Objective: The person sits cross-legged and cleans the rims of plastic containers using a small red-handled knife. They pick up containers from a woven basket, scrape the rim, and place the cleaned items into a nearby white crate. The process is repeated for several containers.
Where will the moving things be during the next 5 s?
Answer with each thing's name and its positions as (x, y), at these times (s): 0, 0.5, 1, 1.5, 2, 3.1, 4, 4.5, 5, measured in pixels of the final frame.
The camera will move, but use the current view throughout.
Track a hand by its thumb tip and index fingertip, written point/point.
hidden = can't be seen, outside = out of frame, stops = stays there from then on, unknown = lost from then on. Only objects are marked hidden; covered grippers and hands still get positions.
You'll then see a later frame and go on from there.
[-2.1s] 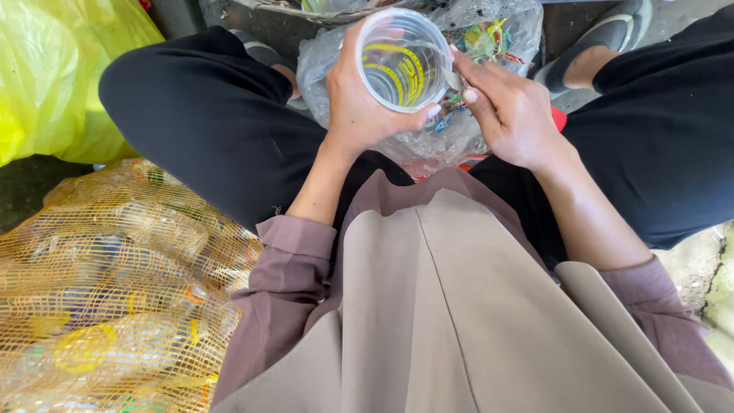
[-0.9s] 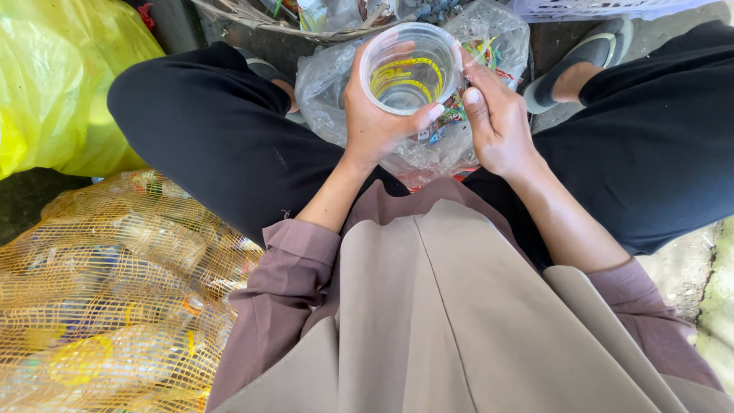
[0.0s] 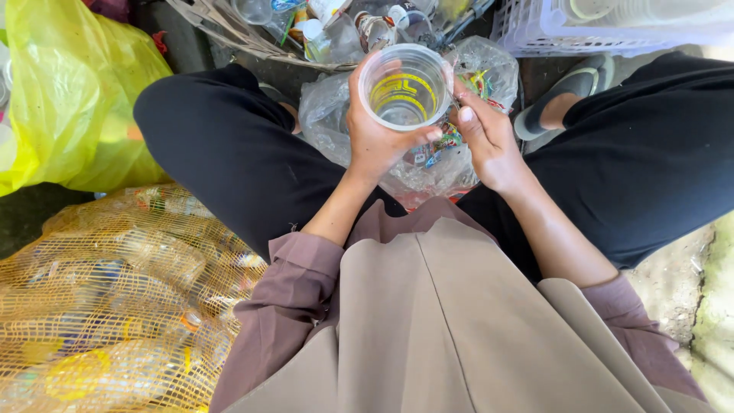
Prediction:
clear plastic cup with yellow print: (405, 88) (407, 84) (410, 99) (400, 96) (412, 109) (409, 115) (419, 109) (430, 110) (427, 117)
red-handled knife: (458, 106) (460, 107) (484, 121) (461, 113) (494, 124) (490, 131) (486, 114) (488, 132) (486, 111)
left hand: (442, 133)/(377, 56) (442, 117)/(380, 53) (440, 134)/(393, 63) (426, 130)/(384, 59) (431, 152)/(405, 74) (416, 153)/(399, 87) (430, 159)/(416, 77) (451, 161)/(420, 60) (438, 165)/(425, 83)
right hand: (461, 111)/(449, 77) (458, 114)/(458, 89) (453, 110)/(449, 83) (458, 114)/(442, 89) (453, 112)/(442, 79) (459, 122)/(449, 105) (476, 117)/(462, 99) (480, 102)/(458, 81) (466, 116)/(453, 77)

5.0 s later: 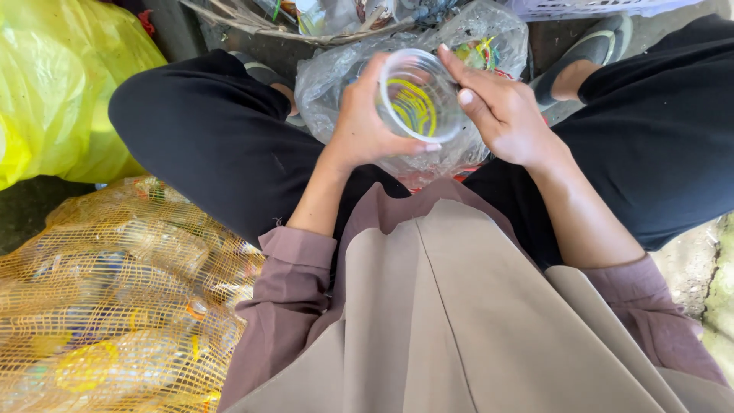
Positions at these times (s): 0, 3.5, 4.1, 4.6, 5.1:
red-handled knife: (482, 89) outside outside (527, 81) (533, 92)
white cup with brown printed label: hidden (390, 8) outside (435, 78) (437, 54)
left hand: (432, 149)/(415, 61) outside outside (465, 121)/(455, 52) (458, 92)/(423, 37)
right hand: (460, 95)/(445, 53) outside outside (469, 95)/(469, 13) (536, 41)/(515, 40)

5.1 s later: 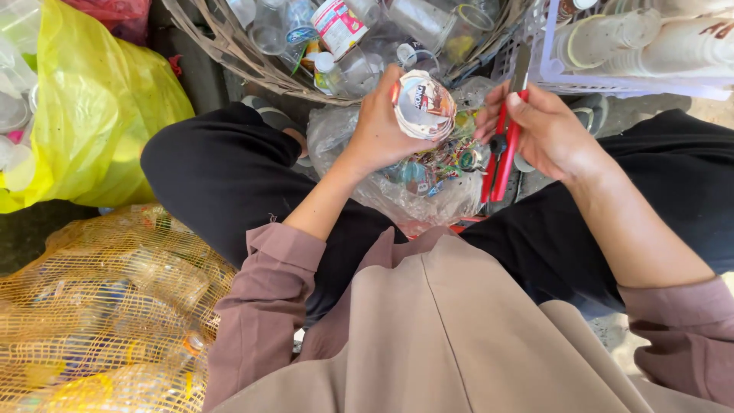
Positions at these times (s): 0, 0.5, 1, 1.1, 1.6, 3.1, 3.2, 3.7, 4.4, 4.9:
red-handled knife: (505, 143) (480, 143) (513, 140) (509, 139) (511, 136) (508, 140) (509, 140) (510, 131) (514, 140) (519, 138)
white cup with brown printed label: (422, 107) (420, 117) (425, 128) (425, 126) (428, 133) (422, 120) (423, 123) (425, 102) (422, 118) (427, 125)
left hand: (440, 139)/(410, 92) (430, 127)/(416, 96) (439, 152)/(423, 124) (436, 156)/(424, 125) (429, 172)/(435, 142) (434, 150)/(429, 107) (435, 152)/(430, 111) (436, 134)/(420, 79) (436, 143)/(427, 108) (431, 156)/(427, 117)
right hand: (506, 102)/(490, 99) (466, 142)/(460, 140) (465, 138)/(464, 118) (468, 140)/(463, 120) (467, 134)/(445, 114) (469, 144)/(455, 99) (470, 148)/(454, 103) (477, 124)/(458, 98) (469, 144)/(455, 116) (468, 139)/(450, 112)

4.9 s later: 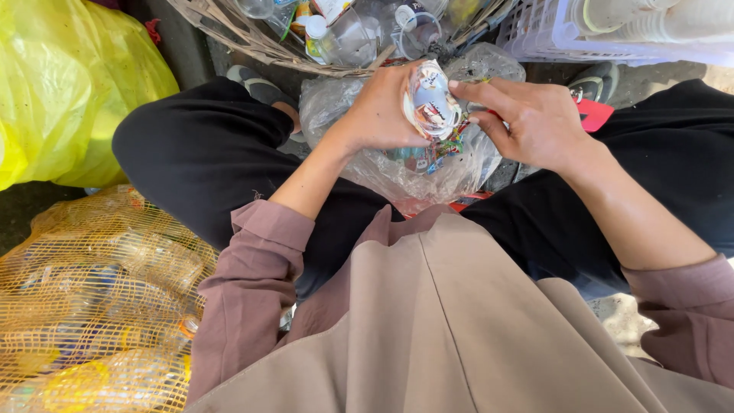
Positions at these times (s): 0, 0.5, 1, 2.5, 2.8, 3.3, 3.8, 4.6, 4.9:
red-handled knife: (530, 115) (525, 109) (531, 109) (528, 107) (529, 112) (531, 113) (530, 112) (536, 102) (531, 89)
white cup with brown printed label: (430, 101) (429, 75) (427, 89) (427, 85) (424, 90) (427, 95) (424, 99) (428, 93) (435, 54)
left hand: (433, 136)/(429, 93) (431, 115)/(432, 44) (439, 128)/(424, 57) (446, 117)/(429, 75) (436, 123)/(424, 79) (434, 127)/(427, 84) (421, 121)/(423, 84) (417, 129)/(427, 86) (435, 98)/(432, 27)
right hand: (474, 117)/(455, 87) (484, 107)/(467, 66) (479, 102)/(454, 75) (468, 110)/(459, 73) (469, 118)/(458, 79) (473, 123)/(462, 86) (466, 121)/(460, 104) (468, 102)/(449, 70) (486, 80)/(462, 53)

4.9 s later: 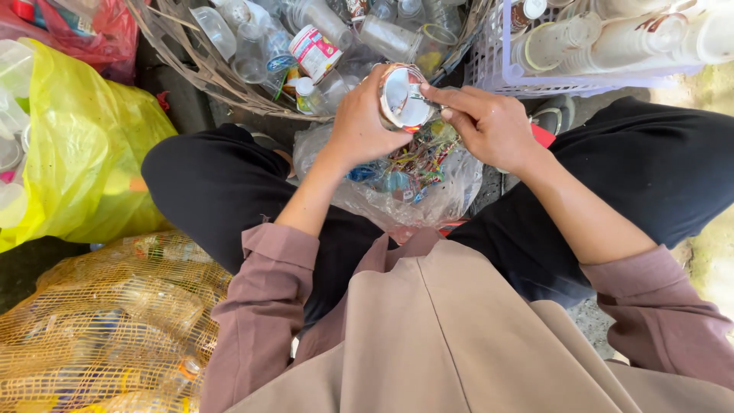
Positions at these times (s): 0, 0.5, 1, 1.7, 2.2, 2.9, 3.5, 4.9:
red-handled knife: (487, 120) (494, 121) (494, 126) (483, 126) (485, 122) (454, 160) (475, 143) (449, 143)
white cup with brown printed label: (406, 98) (404, 105) (404, 124) (399, 133) (403, 134) (397, 132) (394, 122) (395, 117)
left hand: (410, 133)/(401, 77) (410, 129)/(401, 79) (400, 157)/(412, 114) (396, 171)/(408, 136) (402, 172)/(414, 134) (430, 173)/(387, 101) (429, 158)/(389, 92) (432, 144)/(389, 79)
right hand: (450, 115)/(427, 95) (449, 127)/(426, 85) (446, 133)/(427, 105) (451, 136)/(428, 106) (453, 112)/(432, 108) (440, 163)/(432, 113) (440, 121)/(429, 105) (442, 140)/(427, 106)

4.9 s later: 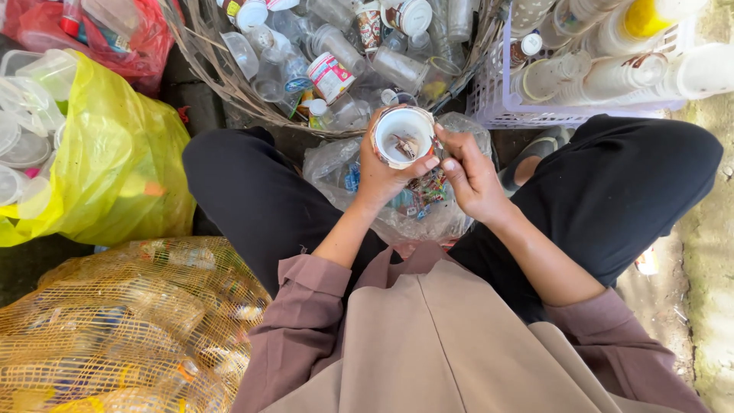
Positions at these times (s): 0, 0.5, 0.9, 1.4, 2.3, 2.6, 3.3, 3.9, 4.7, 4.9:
red-handled knife: (453, 163) (452, 150) (443, 159) (445, 146) (444, 149) (441, 148) (447, 140) (442, 132) (438, 135) (460, 178)
white cup with brown printed label: (404, 137) (401, 130) (407, 140) (405, 134) (405, 132) (405, 130) (409, 130) (408, 119) (409, 121) (417, 130)
left hand: (437, 162)/(400, 103) (430, 154)/(399, 100) (430, 151)/(407, 113) (436, 149)/(409, 109) (433, 149)/(402, 104) (437, 144)/(402, 102) (440, 144)/(410, 102) (427, 127)/(397, 95) (429, 131)/(404, 106) (438, 141)/(408, 105)
right hand: (446, 160)/(433, 128) (452, 152)/(441, 112) (442, 159)/(433, 122) (443, 151)/(438, 119) (447, 155)/(437, 113) (443, 151)/(434, 113) (453, 135)/(437, 100) (446, 139)/(440, 97) (445, 127)/(437, 94) (457, 117)/(441, 96)

